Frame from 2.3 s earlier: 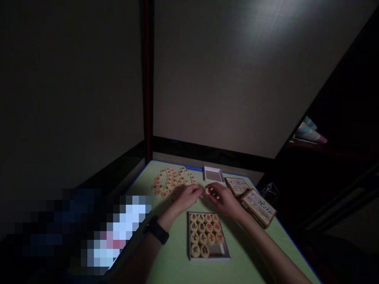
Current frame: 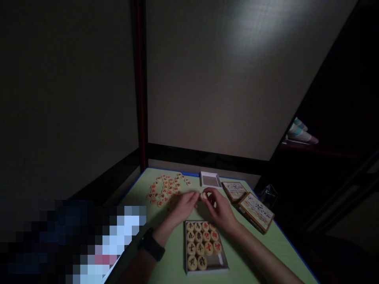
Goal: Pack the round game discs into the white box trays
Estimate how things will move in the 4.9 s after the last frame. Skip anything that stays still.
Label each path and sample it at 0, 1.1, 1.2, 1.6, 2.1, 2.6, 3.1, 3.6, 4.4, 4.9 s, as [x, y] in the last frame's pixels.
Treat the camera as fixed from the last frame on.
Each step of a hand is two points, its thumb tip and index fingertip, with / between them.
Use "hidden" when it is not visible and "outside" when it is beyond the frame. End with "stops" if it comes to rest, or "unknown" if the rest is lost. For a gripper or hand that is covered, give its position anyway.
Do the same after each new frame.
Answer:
large wooden game disc: [203, 196] [210, 209] [209, 210] [209, 210] [209, 212] [210, 209] [220, 259] stops
left hand: [200, 194]/[200, 202] [209, 205]/[210, 208] [210, 209]/[211, 208] [209, 208]/[209, 207] [210, 209]/[211, 207] [209, 206]/[209, 201] [204, 198]/[204, 196] [198, 195]/[201, 194] stops
right hand: [204, 199]/[202, 193] [209, 215]/[209, 205] [209, 216]/[208, 205] [210, 218]/[209, 205] [209, 217]/[210, 206] [212, 215]/[210, 205] [224, 267]/[205, 255] [230, 263]/[209, 251] [222, 275]/[219, 271] [223, 280]/[220, 272]

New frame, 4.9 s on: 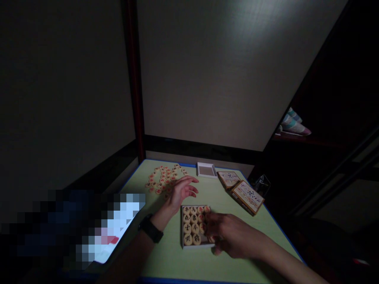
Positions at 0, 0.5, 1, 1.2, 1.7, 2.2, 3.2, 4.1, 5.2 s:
large wooden game disc: hidden hidden hidden hidden hidden hidden [201, 213] [204, 238] [204, 239]
left hand: [193, 180]/[195, 182] [194, 182]/[197, 185] [188, 183]/[187, 189] [174, 176]/[176, 176] [167, 189]/[167, 187] [169, 187]/[172, 188] [204, 222]/[204, 213] [202, 194]/[205, 192] [174, 170]/[175, 169]
right hand: [215, 253]/[212, 247] [216, 253]/[214, 249] [209, 192]/[215, 204] [209, 194]/[215, 205] [208, 194]/[214, 206] [208, 193]/[213, 205] [203, 217]/[195, 210] [201, 258]/[205, 239] [212, 199]/[217, 214]

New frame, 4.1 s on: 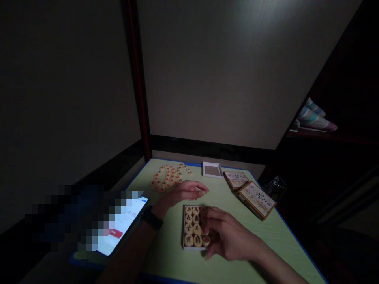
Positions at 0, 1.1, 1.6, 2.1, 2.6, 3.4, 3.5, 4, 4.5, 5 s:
larger printed box lid: [257, 199] [257, 199] [257, 199] [257, 199] [257, 199] [257, 199] [257, 199] [257, 199] [257, 199] [250, 195]
large wooden game disc: hidden hidden hidden hidden [206, 201] [210, 231] [209, 237] [207, 238] stops
left hand: [204, 195]/[208, 193] [177, 169]/[179, 168] [158, 186]/[161, 188] [162, 187]/[165, 189] [206, 208]/[208, 202] [206, 217]/[208, 205] [206, 201]/[205, 196] [203, 188]/[200, 190] [202, 186]/[199, 191] [194, 208]/[189, 209]
right hand: [202, 261]/[207, 242] [216, 200]/[221, 216] [217, 193]/[219, 209] [216, 193]/[219, 209] [209, 209]/[203, 199] [207, 248]/[204, 234] [207, 255]/[202, 239] [205, 259]/[199, 241] [207, 233]/[205, 224] [239, 205]/[240, 182]

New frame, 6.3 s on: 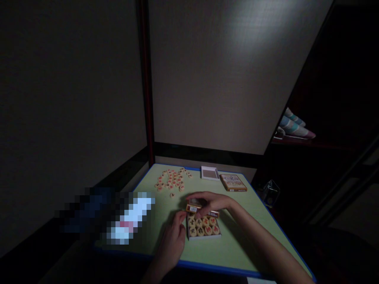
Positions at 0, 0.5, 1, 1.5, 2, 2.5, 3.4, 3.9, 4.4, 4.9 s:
larger white box tray: [203, 223] [203, 223] [203, 230] [204, 222] [209, 194] [209, 194] [210, 193] [211, 181] stops
larger printed box lid: [203, 208] [201, 222] [202, 224] [204, 217] [209, 191] [209, 190] [210, 190] [211, 178] stops
smaller white box tray: [210, 174] [210, 174] [210, 174] [210, 174] [210, 174] [209, 173] [215, 168] [214, 220] [205, 213] [206, 212]
left hand: [181, 225]/[188, 215] [183, 221]/[187, 210] [190, 229]/[196, 214] [196, 226]/[198, 209] [204, 199]/[204, 187] [205, 202]/[206, 197] [204, 200]/[204, 193] [206, 186]/[205, 183] [203, 199]/[202, 198] [197, 196]/[198, 197]
right hand: [197, 222]/[184, 201] [202, 258]/[185, 216] [201, 226]/[195, 212] [210, 236]/[207, 208] [209, 201]/[212, 187] [218, 180]/[215, 181] [222, 177]/[220, 179] [229, 241]/[224, 240] [216, 212]/[216, 215] [228, 190]/[229, 182]

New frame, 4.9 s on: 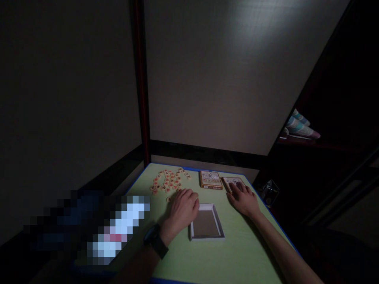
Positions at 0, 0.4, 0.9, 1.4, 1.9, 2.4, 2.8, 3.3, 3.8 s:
smaller printed box lid: [236, 188] [248, 210] [253, 213] stops
left hand: [196, 201]/[197, 202] [195, 209]/[194, 206] [203, 215]/[202, 213] [209, 229]/[208, 227] [209, 226]/[208, 226] [208, 223]/[206, 221] [210, 226]/[206, 221] [207, 225]/[206, 221] [207, 224]/[205, 221]
right hand: [229, 194]/[231, 185] [240, 221]/[240, 207] [214, 195]/[209, 191] [188, 192]/[181, 192] [187, 195]/[183, 192] [181, 175]/[175, 175] [181, 181]/[175, 182] [187, 183]/[181, 183] [187, 186]/[180, 184]

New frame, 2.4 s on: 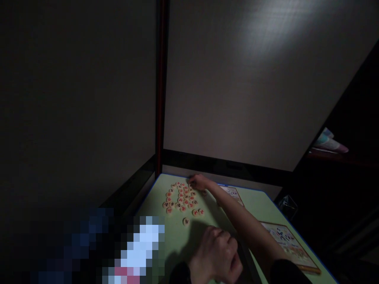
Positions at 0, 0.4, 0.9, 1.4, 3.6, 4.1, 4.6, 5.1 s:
left hand: [234, 256]/[231, 253] [236, 259]/[230, 251] [233, 258]/[229, 251] [232, 256]/[230, 251] [235, 264]/[230, 255] [235, 262]/[230, 254] [234, 260]/[229, 253] [235, 258]/[230, 253]
right hand: [193, 188]/[187, 187] [194, 196]/[188, 197] [202, 199]/[195, 199] [202, 203]/[194, 199] unknown

